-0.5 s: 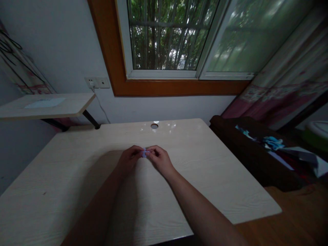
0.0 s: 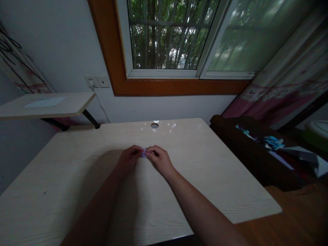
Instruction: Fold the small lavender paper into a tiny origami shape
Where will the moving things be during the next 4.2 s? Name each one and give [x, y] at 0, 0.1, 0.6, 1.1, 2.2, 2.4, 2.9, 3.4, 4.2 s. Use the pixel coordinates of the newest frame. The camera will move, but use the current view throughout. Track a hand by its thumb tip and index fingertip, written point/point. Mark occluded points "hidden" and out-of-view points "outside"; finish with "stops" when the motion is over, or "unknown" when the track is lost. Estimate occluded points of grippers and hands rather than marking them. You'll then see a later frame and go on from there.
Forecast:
right hand: [146, 154]/[146, 153] [147, 154]/[146, 153] [147, 154]/[146, 153] [147, 154]/[146, 154] [149, 152]/[150, 148] stops

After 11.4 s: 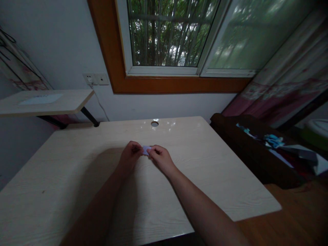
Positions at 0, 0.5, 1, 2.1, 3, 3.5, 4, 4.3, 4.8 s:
small lavender folded paper: [147, 150] [146, 150] [144, 149] [145, 149] [145, 150] [143, 149] [140, 146] [143, 149] [143, 149]
left hand: [143, 151]/[140, 148] [144, 151]/[140, 145] [143, 149]/[138, 145] [143, 149]/[140, 141] [144, 151]/[143, 143] [142, 148]/[138, 141] [140, 146]/[135, 140] [143, 149]/[139, 142] [142, 148]/[139, 141]

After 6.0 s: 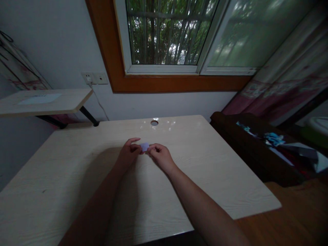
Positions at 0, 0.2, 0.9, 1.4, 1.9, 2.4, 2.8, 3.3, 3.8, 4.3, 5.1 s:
left hand: [143, 149]/[140, 140] [142, 148]/[140, 139] [144, 150]/[143, 144] [144, 151]/[143, 152] [144, 151]/[144, 154] [144, 150]/[144, 153] [144, 150]/[143, 154] [139, 146]/[139, 150] [144, 149]/[143, 151] stops

